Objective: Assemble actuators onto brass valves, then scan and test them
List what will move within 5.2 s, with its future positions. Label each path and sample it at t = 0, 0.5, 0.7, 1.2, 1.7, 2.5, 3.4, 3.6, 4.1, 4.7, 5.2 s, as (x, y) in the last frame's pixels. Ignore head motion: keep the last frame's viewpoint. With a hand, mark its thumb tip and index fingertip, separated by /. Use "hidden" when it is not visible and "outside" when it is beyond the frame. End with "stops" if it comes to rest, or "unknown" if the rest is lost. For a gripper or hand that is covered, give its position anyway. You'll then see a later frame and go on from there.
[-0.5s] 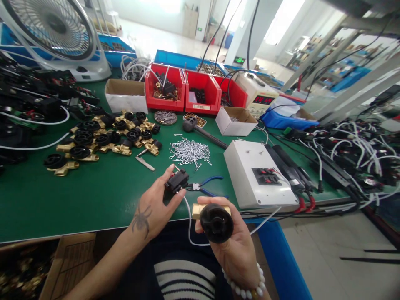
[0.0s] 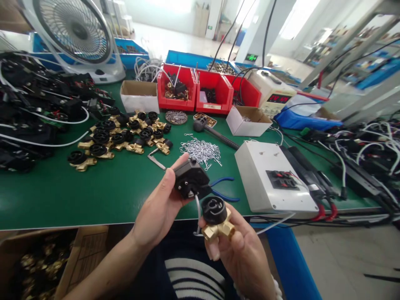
black actuator with white cable: (191, 178) (191, 184) (198, 193) (206, 207) (207, 213) (208, 211) (181, 182) (181, 181) (182, 182) (183, 182) (186, 184)
brass valve with black collar: (216, 221) (217, 226) (223, 226) (231, 233) (232, 237) (234, 239) (215, 234) (217, 236) (218, 238) (214, 234) (203, 233)
left hand: (170, 164)/(185, 154) (184, 184)/(183, 156) (204, 214)/(188, 167) (210, 232)/(199, 193) (214, 237)/(213, 197) (217, 238)/(179, 170) (162, 162)/(182, 164) (162, 162)/(184, 163) (164, 162)/(185, 164) (161, 163)/(186, 164) (167, 173)/(181, 157)
right hand: (236, 229)/(211, 204) (234, 236)/(215, 205) (239, 233)/(217, 205) (241, 234)/(217, 206) (241, 235)/(218, 207) (240, 235)/(218, 209) (219, 250)/(215, 211) (218, 255)/(218, 214) (217, 257)/(221, 218) (224, 249)/(210, 208) (215, 247)/(203, 211)

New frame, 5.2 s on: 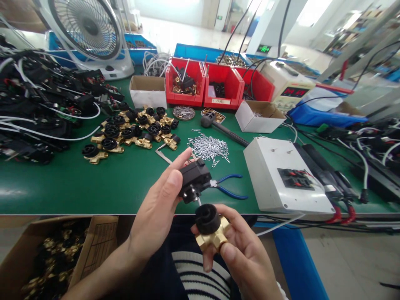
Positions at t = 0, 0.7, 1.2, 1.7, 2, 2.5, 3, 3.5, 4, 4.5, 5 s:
black actuator with white cable: (194, 179) (206, 182) (211, 173) (238, 196) (227, 185) (197, 180) (196, 180) (193, 178) (201, 181) (204, 184) (199, 186)
brass valve with black collar: (211, 228) (210, 215) (218, 205) (249, 239) (236, 223) (201, 199) (200, 201) (200, 198) (209, 206) (215, 211) (208, 209)
left hand: (176, 167)/(189, 152) (198, 186)/(208, 154) (216, 213)/(203, 161) (246, 247)/(230, 178) (233, 230)/(219, 176) (200, 202)/(190, 172) (197, 203)/(189, 172) (197, 202)/(188, 171) (207, 210)/(198, 170) (212, 215)/(203, 173) (209, 209)/(202, 173)
right hand: (224, 242)/(211, 207) (215, 220)/(213, 198) (236, 202)/(220, 190) (284, 180)/(249, 172) (267, 171)/(242, 166) (267, 147)/(267, 144) (206, 159)/(200, 160) (200, 155)/(199, 156) (214, 182)/(208, 187) (216, 182)/(213, 193) (202, 190)/(202, 196)

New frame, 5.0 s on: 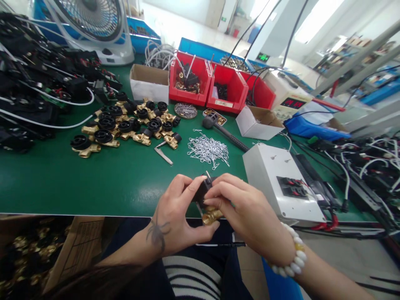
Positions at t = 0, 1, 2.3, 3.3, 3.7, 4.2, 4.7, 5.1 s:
black actuator with white cable: (202, 190) (199, 176) (200, 177) (197, 182) (200, 181) (199, 181) (203, 180) (204, 179)
brass valve with black collar: (212, 215) (203, 196) (203, 198) stops
dark rubber mallet: (220, 128) (339, 82) (324, 170) (207, 161) (205, 152) (235, 185) (278, 176) (313, 161)
silver retaining clip pin: (210, 192) (203, 184) (202, 183) (203, 187) stops
left hand: (212, 215)/(208, 177) (203, 202)/(199, 167) (204, 204)/(201, 170) (204, 205)/(204, 173) stops
right hand: (208, 195)/(208, 202) (332, 123)/(294, 157) (290, 203)/(280, 224) (209, 183)/(209, 183) (211, 182)/(213, 184) (265, 202)/(272, 229) (283, 195)/(288, 233) (303, 182)/(296, 221)

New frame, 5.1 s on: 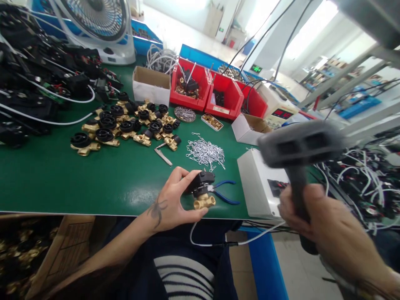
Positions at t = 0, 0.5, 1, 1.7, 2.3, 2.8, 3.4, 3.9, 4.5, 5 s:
brass valve with black collar: (204, 200) (204, 201) (203, 201) (203, 202) (200, 204) (202, 203) (209, 200) (209, 202) (212, 202) (211, 205)
dark rubber mallet: (298, 167) (269, 176) (242, 185) (232, 190) (221, 195) (231, 191) (237, 172) (213, 181) (302, 177) (235, 199)
left hand: (203, 207)/(204, 174) (202, 208)/(203, 174) (202, 208)/(204, 175) (204, 207)/(205, 174) (205, 207)/(206, 172) (205, 208)/(206, 174) (208, 206)/(202, 184) (208, 205)/(204, 183) (209, 207)/(203, 194) (209, 206)/(203, 194)
right hand: (290, 184)/(283, 218) (274, 191)/(273, 224) (261, 197)/(270, 231) (255, 204)/(266, 234) (245, 206)/(257, 234) (249, 205)/(262, 235) (222, 203)/(218, 190) (212, 208)/(208, 188) (266, 199)/(252, 201) (256, 210)/(264, 238)

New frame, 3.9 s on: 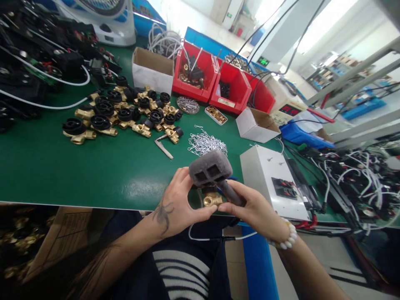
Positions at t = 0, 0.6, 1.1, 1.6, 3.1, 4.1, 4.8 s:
black actuator with white cable: (208, 177) (210, 178) (209, 180) (209, 179) (198, 179) (208, 177) (207, 176)
dark rubber mallet: (217, 177) (320, 178) (239, 196) (295, 189) (226, 178) (266, 185) (281, 187)
left hand: (211, 202)/(207, 178) (212, 203)/(206, 190) (211, 202)/(206, 190) (210, 203)/(204, 191) (209, 199)/(206, 184) (210, 200)/(204, 188) (208, 199)/(201, 187)
right hand: (215, 205)/(211, 183) (276, 199)/(258, 200) (263, 210)/(268, 238) (282, 202)/(273, 231) (214, 200)/(224, 200) (268, 196)/(264, 223) (264, 194)/(260, 221)

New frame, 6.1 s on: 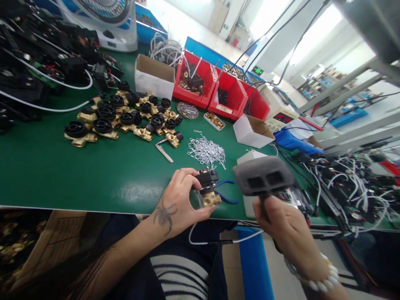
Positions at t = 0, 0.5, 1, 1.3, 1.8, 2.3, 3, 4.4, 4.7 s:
black actuator with white cable: (207, 178) (205, 177) (205, 177) (207, 177) (224, 181) (249, 188) (232, 164) (213, 139) (211, 141)
brass valve with black collar: (211, 198) (208, 199) (210, 196) (211, 197) (225, 207) (250, 220) (231, 187) (216, 158) (209, 159)
dark rubber mallet: (264, 186) (231, 191) (232, 128) (222, 132) (226, 136) stops
silver retaining clip pin: (209, 188) (208, 188) (207, 187) (208, 186) (223, 194) (248, 205) (230, 177) (211, 149) (208, 152)
left hand: (208, 202)/(200, 190) (207, 201)/(199, 185) (207, 201)/(199, 182) (207, 202)/(201, 182) (224, 210)/(223, 188) (240, 202)/(246, 205) (241, 159)/(233, 158) (206, 129)/(213, 138) (201, 130)/(210, 134)
right hand: (258, 194)/(257, 221) (245, 199)/(250, 226) (240, 134)/(240, 135) (230, 130)/(230, 133) (232, 193)/(225, 165) (258, 202)/(250, 176) (272, 164)/(279, 145) (265, 160)/(263, 162) (265, 161)/(263, 163)

